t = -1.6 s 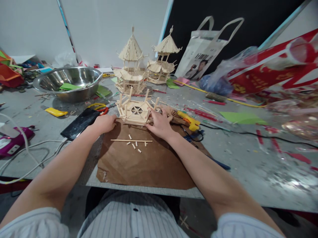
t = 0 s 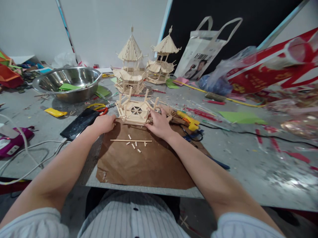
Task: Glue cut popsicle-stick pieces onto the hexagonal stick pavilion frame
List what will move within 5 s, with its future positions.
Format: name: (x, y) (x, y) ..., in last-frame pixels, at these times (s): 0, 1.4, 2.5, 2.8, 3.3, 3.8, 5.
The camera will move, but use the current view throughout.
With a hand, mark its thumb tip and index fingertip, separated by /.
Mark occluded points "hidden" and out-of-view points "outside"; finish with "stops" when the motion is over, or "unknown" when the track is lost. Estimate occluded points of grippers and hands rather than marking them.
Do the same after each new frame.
left hand: (112, 123)/(113, 122) (113, 123)/(113, 122) (113, 123)/(113, 122) (113, 123)/(113, 122) (113, 123)/(114, 122) (115, 121)/(115, 121) (140, 123)/(143, 109)

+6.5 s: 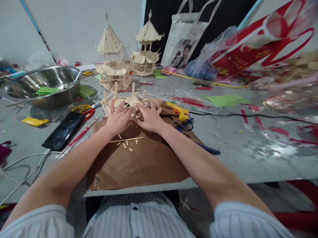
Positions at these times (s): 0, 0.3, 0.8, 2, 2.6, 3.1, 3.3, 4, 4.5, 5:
yellow hot glue gun: (179, 110) (179, 110) (179, 110) (179, 110) (179, 110) (179, 110) (179, 110) (182, 97) (171, 99) (156, 112)
left hand: (132, 120)/(135, 109) (132, 120)/(135, 110) (132, 120)/(135, 110) (132, 119)/(135, 109) (133, 119)/(136, 108) (134, 118)/(136, 101) (135, 118)/(137, 102) (131, 118)/(133, 102) (127, 117)/(129, 101) (128, 117)/(129, 101)
right hand: (138, 120)/(133, 105) (136, 121)/(133, 105) (137, 120)/(133, 104) (140, 116)/(135, 107) (143, 113)/(138, 109) (160, 101)/(156, 101) (177, 98)/(177, 105) (175, 106)/(184, 94) (166, 110)/(168, 108) (154, 123)/(156, 121)

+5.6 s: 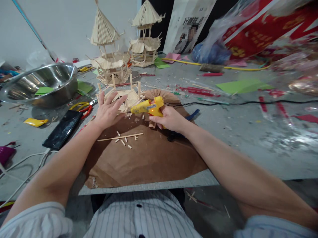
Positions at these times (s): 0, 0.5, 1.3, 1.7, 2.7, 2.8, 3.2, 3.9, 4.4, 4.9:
yellow hot glue gun: (150, 108) (150, 107) (153, 105) (170, 90) (171, 100) stops
right hand: (149, 119)/(151, 116) (148, 119)/(151, 117) (149, 118)/(152, 114) (163, 101)/(164, 99) (179, 97)/(185, 105) (180, 96)/(185, 101) (178, 96)/(179, 98) (177, 94)/(178, 93) (172, 98)/(172, 95) (163, 104)/(161, 101)

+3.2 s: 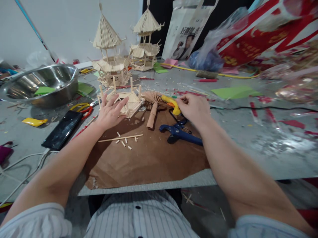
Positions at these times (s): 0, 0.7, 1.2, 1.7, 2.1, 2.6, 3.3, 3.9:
right hand: (176, 100)/(178, 101) (176, 98)/(177, 97) (171, 101)/(171, 98) (163, 107)/(161, 104) (161, 109)/(158, 108) (160, 110)/(157, 110) (157, 114)/(153, 114) (156, 116)/(152, 116)

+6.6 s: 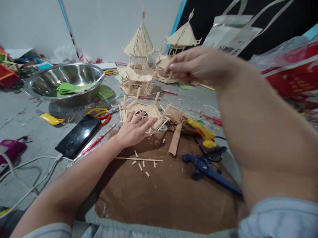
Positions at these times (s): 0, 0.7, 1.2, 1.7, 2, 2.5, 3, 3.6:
right hand: (169, 70)/(163, 77) (156, 107)/(162, 108) (159, 117)/(163, 114) (162, 96)/(167, 96) (201, 44)/(196, 50) (156, 106)/(154, 105) (167, 81)/(167, 83) unknown

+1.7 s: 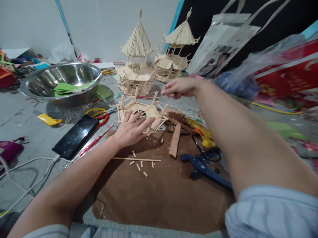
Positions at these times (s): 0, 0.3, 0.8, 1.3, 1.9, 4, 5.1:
right hand: (161, 95)/(165, 96) (198, 44)/(193, 50) (155, 106)/(152, 105) (165, 81)/(165, 83) unknown

